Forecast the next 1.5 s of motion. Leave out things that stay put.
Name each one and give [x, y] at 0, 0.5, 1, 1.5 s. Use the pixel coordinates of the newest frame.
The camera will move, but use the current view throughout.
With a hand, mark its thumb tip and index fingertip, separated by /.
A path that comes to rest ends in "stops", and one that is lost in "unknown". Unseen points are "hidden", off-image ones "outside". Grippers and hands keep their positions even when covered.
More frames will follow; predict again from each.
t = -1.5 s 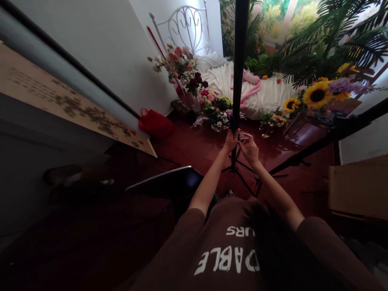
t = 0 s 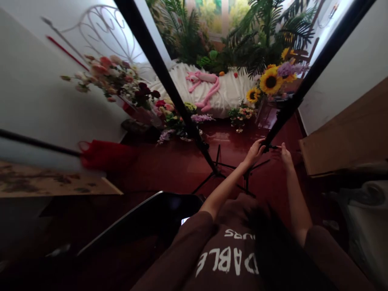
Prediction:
right hand: [282, 141]/[274, 147] [273, 146]/[272, 149] [273, 147]/[276, 145] unknown

